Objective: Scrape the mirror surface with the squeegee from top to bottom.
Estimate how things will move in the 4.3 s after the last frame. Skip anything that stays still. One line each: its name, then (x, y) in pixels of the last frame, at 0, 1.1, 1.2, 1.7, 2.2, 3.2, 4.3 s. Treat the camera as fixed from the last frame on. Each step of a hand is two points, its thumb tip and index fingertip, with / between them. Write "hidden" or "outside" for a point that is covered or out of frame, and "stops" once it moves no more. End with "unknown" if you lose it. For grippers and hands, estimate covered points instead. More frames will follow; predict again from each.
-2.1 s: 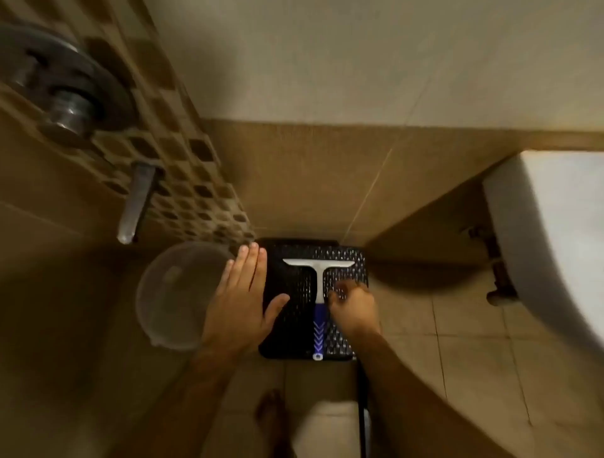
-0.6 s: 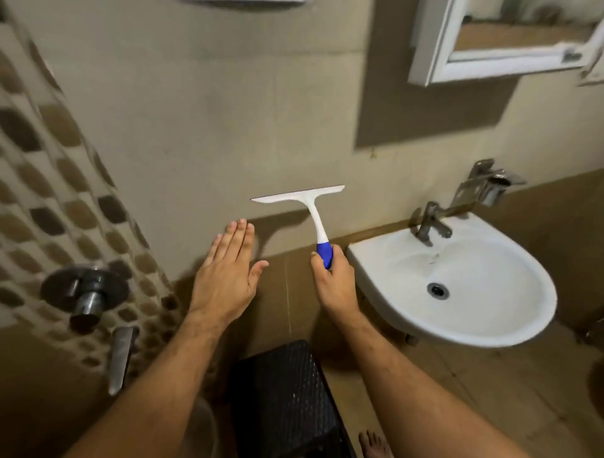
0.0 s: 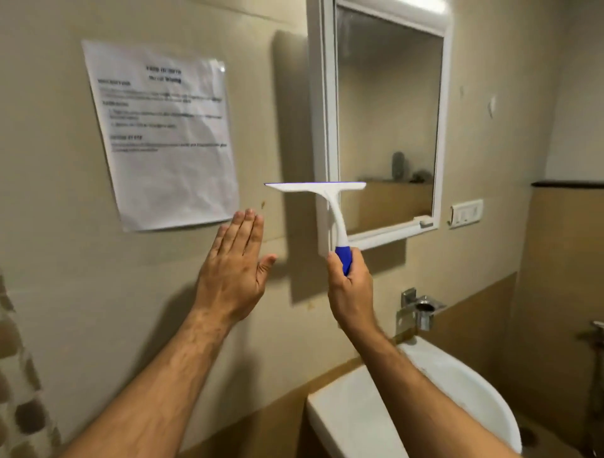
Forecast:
white squeegee with blue handle: (340, 227) (417, 48) (415, 52) (410, 60) (412, 54) (415, 46) (417, 64)
left hand: (270, 253)/(257, 217) (349, 48)/(324, 14) (345, 46)/(320, 16) (339, 50)/(323, 18) (340, 52)/(324, 20) (336, 53)/(322, 23) (329, 65)/(314, 72)
right hand: (333, 252)/(333, 265) (414, 61)/(400, 73) (411, 67)/(398, 80) (404, 76)/(393, 89) (405, 69)/(394, 80) (408, 59)/(398, 69) (408, 83)/(396, 90)

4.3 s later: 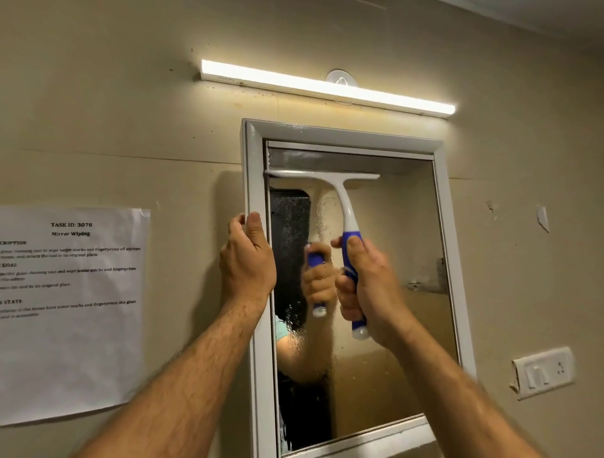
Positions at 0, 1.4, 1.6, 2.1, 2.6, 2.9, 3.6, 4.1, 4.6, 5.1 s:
white squeegee with blue handle: (347, 215) (344, 225) (344, 223) (348, 231) (353, 253) (358, 312) (354, 296) (355, 312) (360, 328) (360, 353)
left hand: (249, 213)/(246, 216) (247, 218)/(245, 217) (248, 217)/(245, 214) (244, 233)/(252, 245) (243, 242)/(251, 247) (246, 250)/(252, 253) (240, 260)/(249, 262) (242, 268)/(252, 272) (241, 274)/(252, 282) (240, 297)/(253, 309)
right hand: (350, 235)/(327, 247) (345, 243)/(330, 270) (346, 241)/(335, 267) (350, 254)/(334, 269) (356, 277)/(339, 295) (362, 342)/(346, 359) (358, 324)/(341, 342) (358, 338)/(342, 358) (365, 351)/(348, 376) (365, 380)/(349, 406)

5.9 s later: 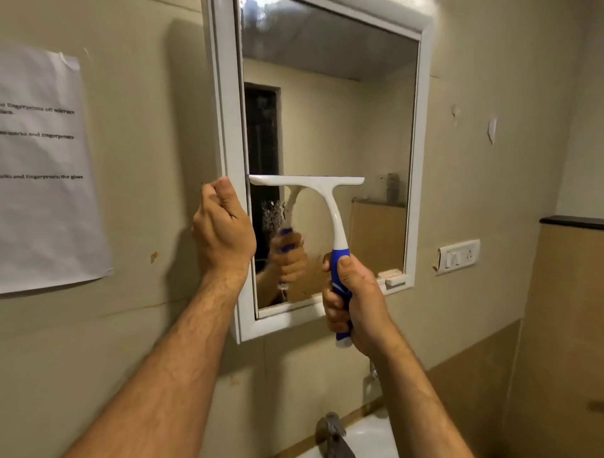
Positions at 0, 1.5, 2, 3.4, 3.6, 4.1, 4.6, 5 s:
white squeegee with blue handle: (338, 229) (342, 269) (345, 291) (339, 334) (341, 314) (344, 305) (344, 313) (347, 332)
left hand: (214, 179)/(226, 194) (212, 187)/(232, 202) (211, 188)/(226, 201) (213, 199)/(231, 209) (212, 200)/(230, 212) (216, 239)/(235, 253) (216, 245)/(236, 258) (216, 246)/(234, 254)
right hand: (340, 255)/(322, 271) (352, 297)/(328, 315) (354, 317)/(332, 338) (344, 360)/(330, 385) (348, 339)/(334, 363) (350, 333)/(337, 357) (350, 342)/(340, 367) (351, 360)/(340, 387)

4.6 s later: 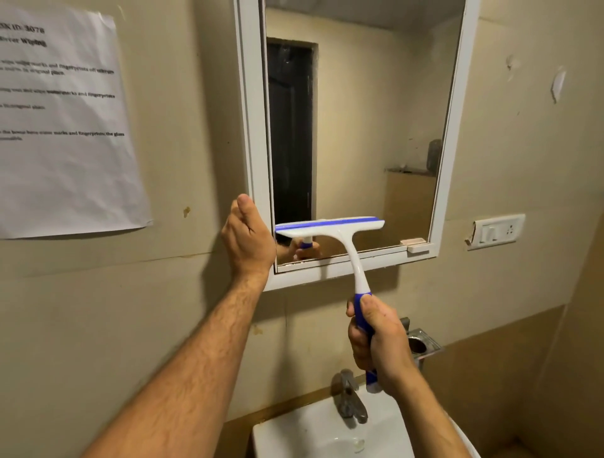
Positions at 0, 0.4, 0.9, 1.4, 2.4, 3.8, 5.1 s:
white squeegee with blue handle: (358, 270) (359, 287) (359, 291) (361, 290) (357, 286) (356, 17) (406, 68)
left hand: (239, 198)/(258, 213) (239, 199)/(256, 210) (238, 200)/(254, 208) (238, 201)/(253, 206) (238, 201)/(244, 203) (248, 42)/(235, 43) (251, 42)/(239, 45)
right hand: (361, 297)/(349, 318) (361, 312)/(349, 335) (362, 314)/(352, 339) (363, 315)/(354, 338) (361, 307)/(348, 329) (361, 34)/(340, 61) (408, 87)/(390, 107)

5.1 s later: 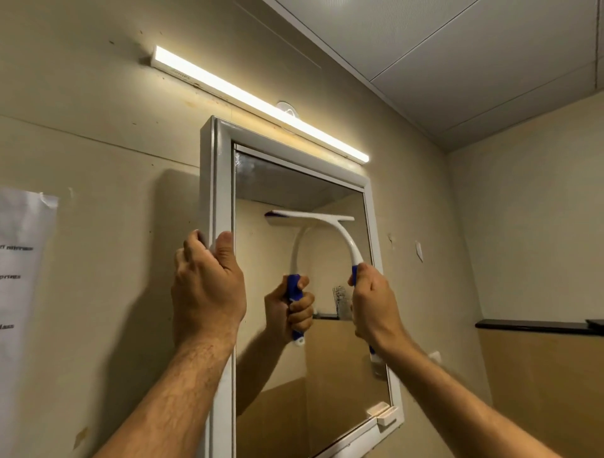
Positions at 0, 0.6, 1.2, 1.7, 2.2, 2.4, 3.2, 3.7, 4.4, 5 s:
white squeegee with blue handle: (354, 251) (351, 248) (350, 271) (362, 288) (361, 303) (368, 342) (371, 313) (383, 335) (349, 363) (353, 382)
left hand: (228, 232)/(207, 230) (298, 276)/(313, 289) (303, 287)/(310, 302) (226, 241)/(192, 232) (227, 247)/(194, 240) (226, 254)/(194, 249) (222, 266)/(197, 264) (225, 266)/(198, 271) (219, 270)/(195, 268) (219, 271)/(202, 277)
right hand: (358, 265)/(347, 280) (356, 262)/(346, 279) (352, 288)/(342, 303) (370, 304)/(354, 323) (368, 321)/(355, 342) (372, 359)/(361, 381) (380, 330)/(359, 353) (394, 355)/(375, 383) (356, 390)/(349, 416) (364, 410)/(357, 435)

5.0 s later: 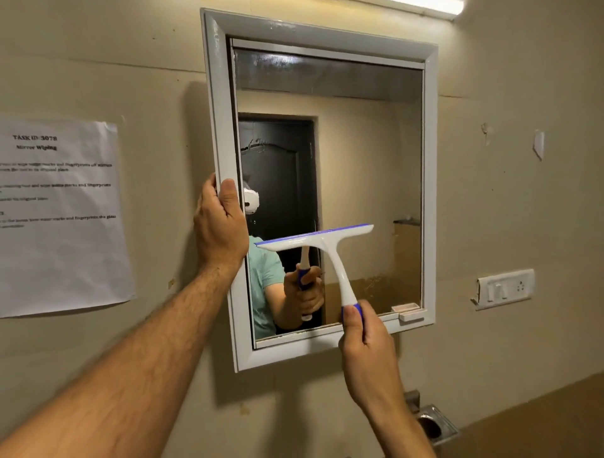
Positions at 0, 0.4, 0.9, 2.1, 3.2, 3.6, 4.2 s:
white squeegee with blue handle: (343, 281) (350, 322) (342, 340) (331, 161) (328, 272) (328, 271) (331, 310)
left hand: (223, 180)/(221, 185) (228, 195)/(236, 219) (227, 204)/(235, 225) (224, 207)/(235, 230) (208, 214)/(215, 211) stops
right hand: (346, 305)/(338, 321) (354, 351)/(346, 356) (347, 365)/(332, 370) (336, 175)/(316, 195) (332, 298)/(315, 303) (330, 300)/(315, 305) (336, 342)/(322, 349)

